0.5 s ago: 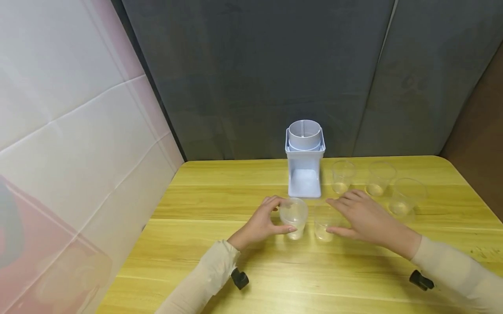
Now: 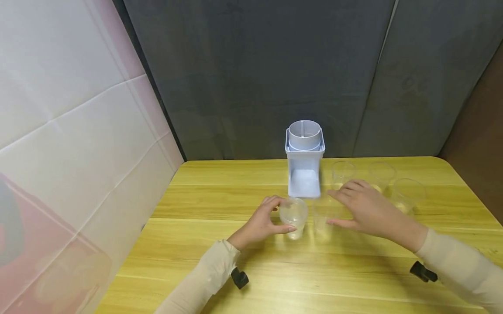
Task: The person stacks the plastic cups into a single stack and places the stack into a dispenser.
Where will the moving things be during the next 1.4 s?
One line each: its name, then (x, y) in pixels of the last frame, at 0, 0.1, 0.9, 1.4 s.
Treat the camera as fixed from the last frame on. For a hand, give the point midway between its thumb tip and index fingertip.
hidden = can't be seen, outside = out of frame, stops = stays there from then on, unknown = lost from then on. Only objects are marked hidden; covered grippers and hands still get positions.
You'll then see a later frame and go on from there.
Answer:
clear plastic cup: (325, 215) (326, 211) (328, 190) (305, 191)
right hand: (316, 206) (316, 203) (316, 185) (300, 187)

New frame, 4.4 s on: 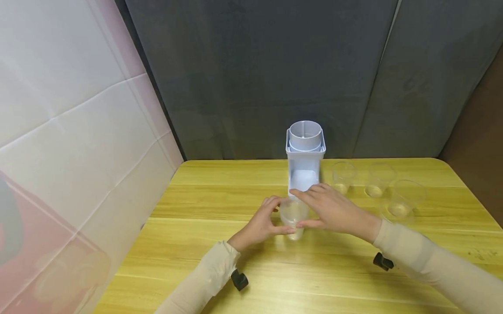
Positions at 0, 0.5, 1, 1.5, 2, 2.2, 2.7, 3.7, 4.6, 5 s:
clear plastic cup: hidden hidden hidden (391, 219) (391, 219) (391, 219) (391, 219) (392, 218) (373, 216) (354, 216)
right hand: (283, 207) (291, 207) (315, 202) (346, 198) (364, 196) (370, 199) (380, 207) (382, 211) (364, 210) (345, 210)

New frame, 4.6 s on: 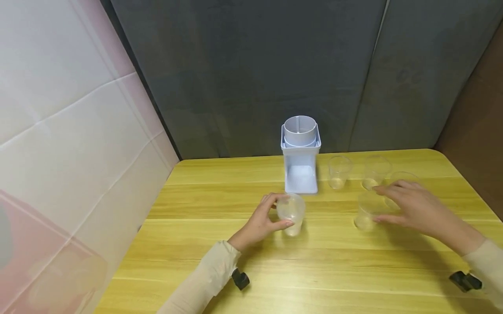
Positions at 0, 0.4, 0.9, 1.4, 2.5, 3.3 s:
clear plastic cup: (369, 211) (351, 212) (331, 213) (324, 213) (323, 186) (305, 185)
right hand: (360, 205) (342, 205) (322, 206) (316, 206) (314, 181) (301, 179)

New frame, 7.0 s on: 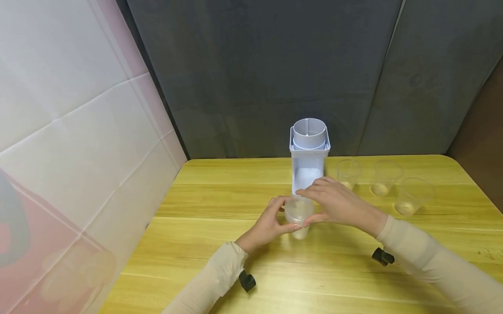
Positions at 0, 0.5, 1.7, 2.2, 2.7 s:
right hand: (290, 209) (290, 208) (329, 172) (338, 167) (336, 167)

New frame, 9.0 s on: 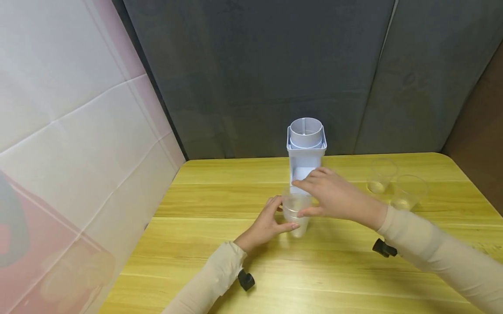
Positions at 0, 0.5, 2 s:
right hand: (285, 199) (286, 205) (325, 179)

